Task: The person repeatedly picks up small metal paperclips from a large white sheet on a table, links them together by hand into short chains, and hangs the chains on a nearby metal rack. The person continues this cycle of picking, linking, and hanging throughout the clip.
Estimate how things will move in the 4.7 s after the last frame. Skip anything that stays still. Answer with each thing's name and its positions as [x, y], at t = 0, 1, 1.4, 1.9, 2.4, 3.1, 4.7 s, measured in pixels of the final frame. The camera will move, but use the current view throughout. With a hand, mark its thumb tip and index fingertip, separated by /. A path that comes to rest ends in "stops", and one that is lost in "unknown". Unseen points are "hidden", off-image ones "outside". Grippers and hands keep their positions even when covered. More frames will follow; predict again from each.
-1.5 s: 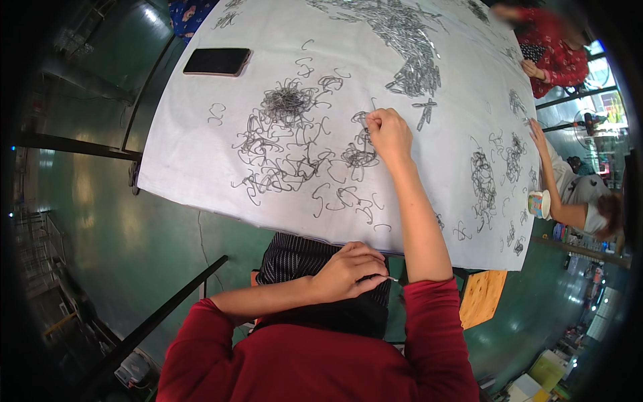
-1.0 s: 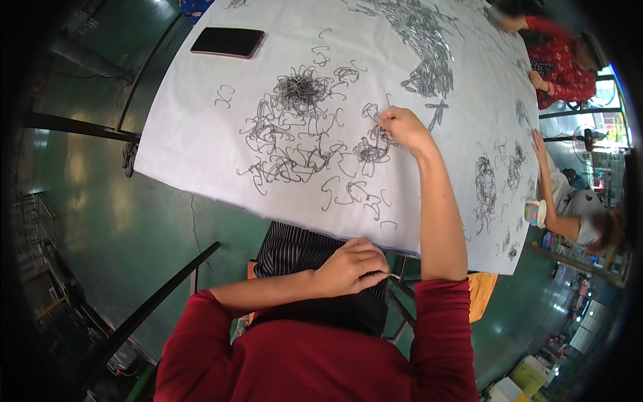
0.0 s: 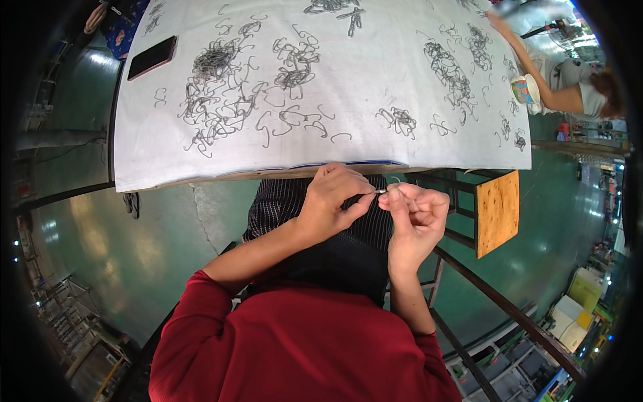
metal clip chain: [380, 191] [365, 185] [370, 189] [375, 177] [365, 190] [364, 192] outside
flat silver metal clip: hidden [367, 75] [376, 158] [375, 174] hidden hidden hidden
left hand: [369, 199]/[369, 191] [359, 91]/[357, 82] [369, 179]/[365, 169] [362, 187]/[361, 174] [357, 200]/[353, 191] [355, 201]/[352, 194] [430, 150]/[461, 152]
right hand: [394, 192]/[417, 197] [381, 195]/[402, 202] [369, 193]/[390, 200] [365, 195]/[383, 200] [323, 98]/[322, 94] [317, 97]/[321, 93] unknown

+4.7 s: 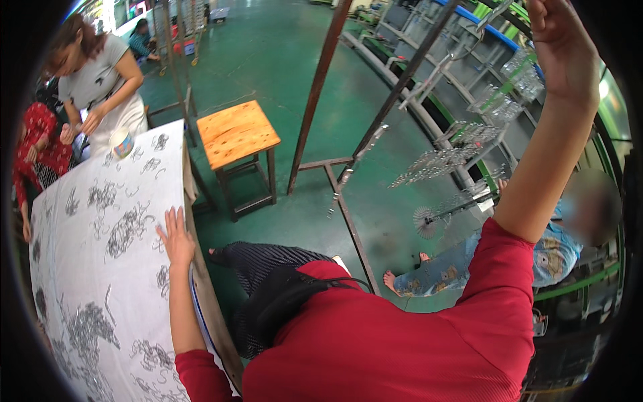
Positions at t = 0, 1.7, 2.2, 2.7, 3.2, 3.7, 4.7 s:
metal clip chain: hidden hidden hidden hidden hidden [139, 312] [135, 348]
left hand: [185, 235]/[178, 208] [188, 247]/[175, 232] [221, 391]/[211, 389] [192, 400]/[186, 396] [130, 334]/[126, 335] [149, 318]/[147, 319] [142, 352]/[141, 351]

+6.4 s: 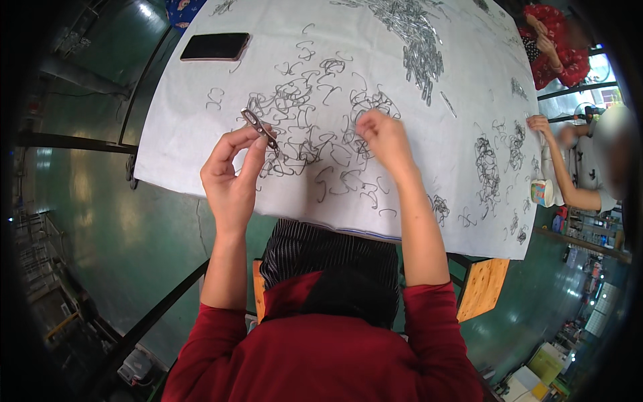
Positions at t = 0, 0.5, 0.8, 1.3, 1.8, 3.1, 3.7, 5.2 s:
metal clip chain: [261, 131] [264, 133] [263, 135] [265, 138] [259, 141] [497, 267] [425, 277] [394, 260]
flat silver metal clip: [448, 105] [448, 105] [448, 105] [448, 105] [448, 105] [452, 106] [442, 183] [394, 261]
left hand: [260, 142]/[258, 134] [260, 143]/[259, 135] [264, 146]/[261, 138] [260, 151]/[259, 142] [259, 152]/[256, 143] [442, 98]/[449, 95] [424, 186]/[426, 179] [382, 265]/[387, 259]
right hand: [362, 127]/[363, 121] [371, 140]/[370, 139] [404, 148]/[398, 145] [376, 145]/[367, 132] [357, 96]/[354, 91] [500, 282]/[516, 292] [422, 288]/[435, 294] [369, 142]/[372, 137]

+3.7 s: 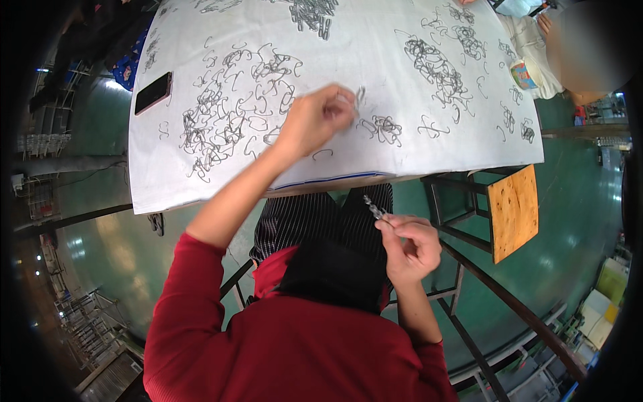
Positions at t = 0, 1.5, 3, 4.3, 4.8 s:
metal clip chain: [375, 210] [340, 202] [348, 203] [340, 206] [334, 206]
flat silver metal clip: [359, 100] [332, 202] hidden hidden hidden
left hand: [348, 114]/[347, 106] [332, 212]/[331, 204] [318, 50]/[319, 46] [332, 213]/[328, 206] [327, 213]/[322, 204]
right hand: [380, 225]/[395, 227] [284, 102]/[286, 97] [354, 219]/[372, 225] [319, 99]/[312, 90] [296, 76]/[296, 71]

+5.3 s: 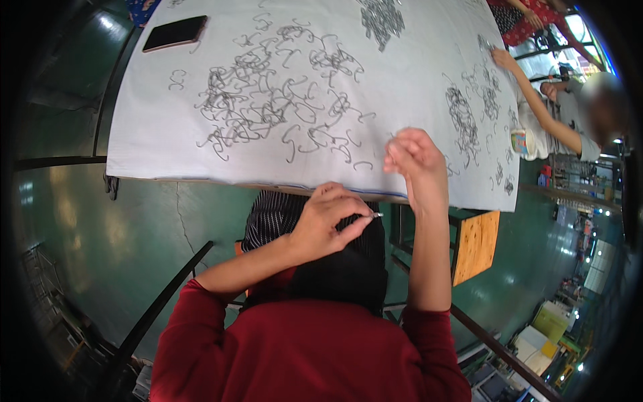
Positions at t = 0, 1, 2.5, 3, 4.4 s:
metal clip chain: [376, 215] [398, 226] [394, 225] [387, 225] [382, 225]
curved wire hook: hidden hidden hidden [351, 70] [375, 80]
left hand: [365, 219]/[365, 213] [385, 53]/[381, 47] [379, 232]/[384, 223] [373, 230]/[374, 223] [372, 230]/[371, 223]
right hand: [392, 144]/[396, 136] [404, 250]/[424, 255] [370, 101]/[368, 90] [364, 77]/[353, 70] [378, 86]/[382, 81]

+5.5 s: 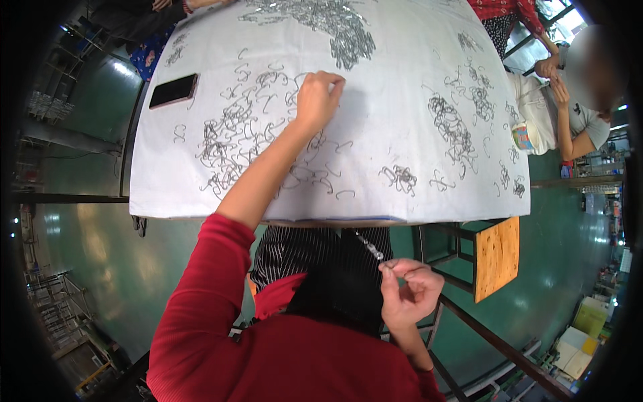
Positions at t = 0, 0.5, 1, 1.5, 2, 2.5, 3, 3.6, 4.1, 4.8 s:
metal clip chain: [371, 248] [363, 243] [370, 247] [372, 243] [356, 246] [365, 246] [387, 247] [493, 316] outside outside
flat silver metal clip: hidden [340, 70] [378, 225] [372, 242] [356, 246] [365, 246] [387, 247] hidden hidden hidden
curved wire hook: hidden hidden hidden hidden [266, 124] [325, 132] [407, 248] [534, 336] hidden hidden
left hand: [341, 85]/[339, 82] [333, 74]/[330, 69] [367, 242]/[366, 235] [360, 254]/[359, 243] [348, 256]/[346, 247] [354, 252]/[353, 245] [377, 253]/[376, 247] [432, 186]/[440, 172] [415, 212]/[452, 207] [418, 197]/[450, 199]
right hand: [381, 271]/[407, 273] [366, 260]/[387, 260] [368, 255]/[386, 253] [361, 255]/[374, 252] [272, 125]/[273, 123] [330, 136]/[328, 132] [403, 260]/[404, 258] [534, 341]/[537, 330] unknown

